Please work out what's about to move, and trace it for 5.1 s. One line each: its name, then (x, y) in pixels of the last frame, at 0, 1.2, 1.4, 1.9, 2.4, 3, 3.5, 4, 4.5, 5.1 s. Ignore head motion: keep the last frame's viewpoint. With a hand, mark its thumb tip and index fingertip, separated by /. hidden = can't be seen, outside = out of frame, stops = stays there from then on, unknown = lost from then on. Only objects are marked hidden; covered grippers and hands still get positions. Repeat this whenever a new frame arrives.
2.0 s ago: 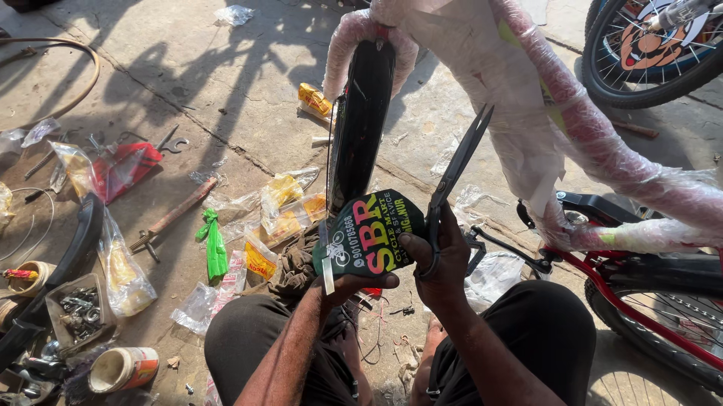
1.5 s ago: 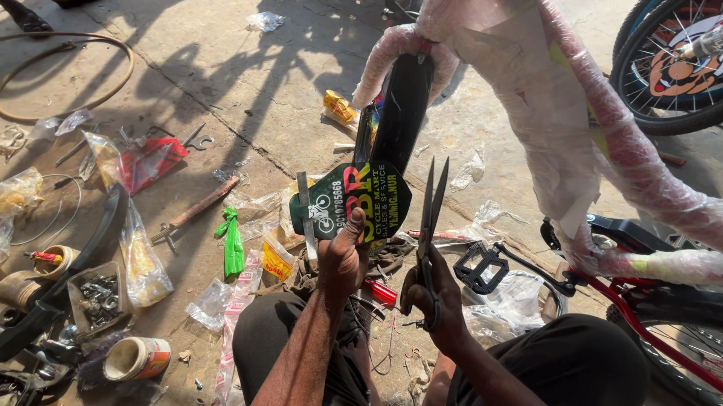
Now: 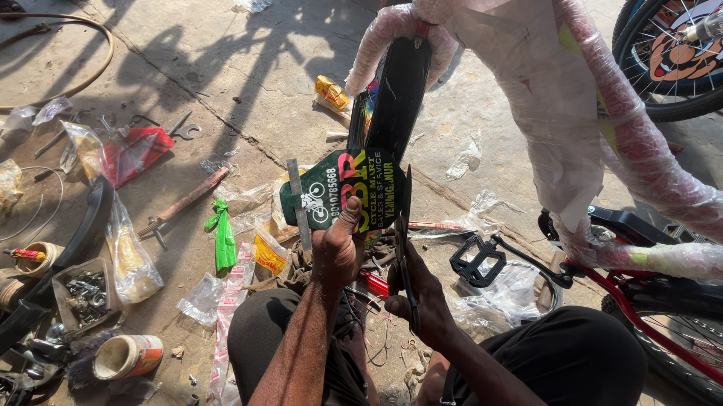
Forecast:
SBR printed mud flap with metal strip: (342, 194) (342, 191) (341, 191) (339, 191) (388, 251) (398, 242) (397, 244) (400, 247) (399, 244) (396, 279)
large metal scissors: (403, 246) (399, 247) (399, 249) (400, 248) (459, 213) (460, 214) (463, 213) (477, 214) (487, 213) (481, 217)
left hand: (365, 218)/(365, 196) (351, 200)/(365, 194) (351, 200)/(362, 196) (349, 200)/(364, 196) (382, 274)/(385, 247) (355, 195)/(387, 196) (373, 203)/(386, 214) (370, 199)/(390, 214) (369, 202)/(391, 216) (401, 239)/(400, 241)
right hand: (385, 302)/(400, 234) (375, 302)/(399, 243) (375, 303)/(397, 244) (374, 298)/(399, 243) (424, 267)/(442, 217) (434, 250)/(439, 217) (437, 247)/(447, 217) (451, 238)/(459, 215) (455, 237)/(465, 215) (453, 250)/(473, 209)

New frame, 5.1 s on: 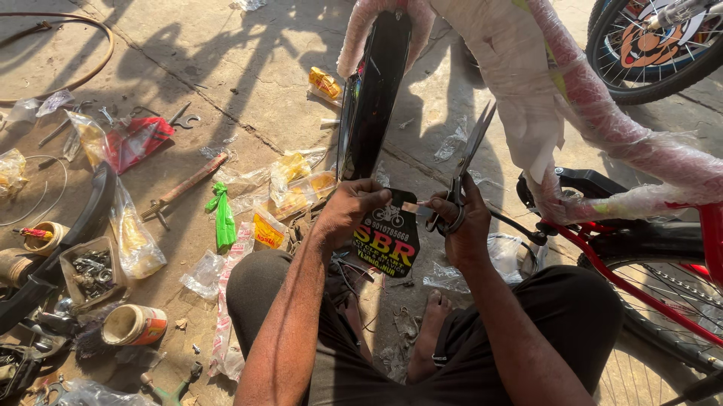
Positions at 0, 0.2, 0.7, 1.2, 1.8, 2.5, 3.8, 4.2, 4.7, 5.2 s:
SBR printed mud flap with metal strip: (386, 233) (386, 239) (360, 208) (354, 189) (350, 189) (345, 188) (342, 191) (348, 193) (385, 165) (386, 155)
large metal scissors: (461, 174) (438, 180) (407, 172) (389, 114) (372, 120) (359, 136) (347, 143) (362, 155) (392, 228) (406, 216)
left hand: (389, 195)/(389, 199) (396, 209)/(392, 205) (373, 169)/(373, 166) (382, 148)/(377, 146) (375, 151)/(373, 149) (370, 150)/(364, 147) (368, 152)/(365, 152) (366, 146)/(363, 146) (371, 138)/(368, 145) (367, 139)/(365, 140)
right hand: (437, 203)/(455, 170) (420, 220)/(432, 175) (405, 245)/(425, 190) (415, 253)/(412, 200) (405, 250)/(407, 198) (390, 265)/(405, 206) (391, 261)/(401, 206) (389, 252)/(406, 207) (390, 267)/(400, 264) (368, 254)/(371, 248)

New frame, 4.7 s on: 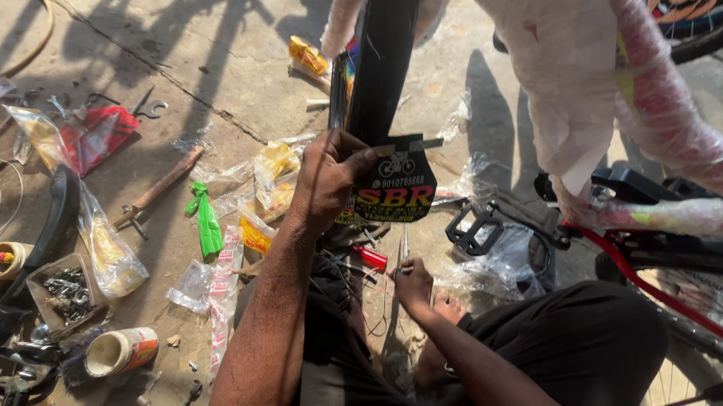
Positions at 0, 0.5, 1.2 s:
SBR printed mud flap with metal strip: (393, 185) (394, 172) (440, 158)
large metal scissors: (403, 257) (420, 241) (420, 241)
left hand: (374, 151)/(370, 158) (369, 152)/(367, 152) (398, 136)/(394, 140)
right hand: (394, 270)/(405, 266) (369, 256)/(371, 249) (360, 263)/(369, 263)

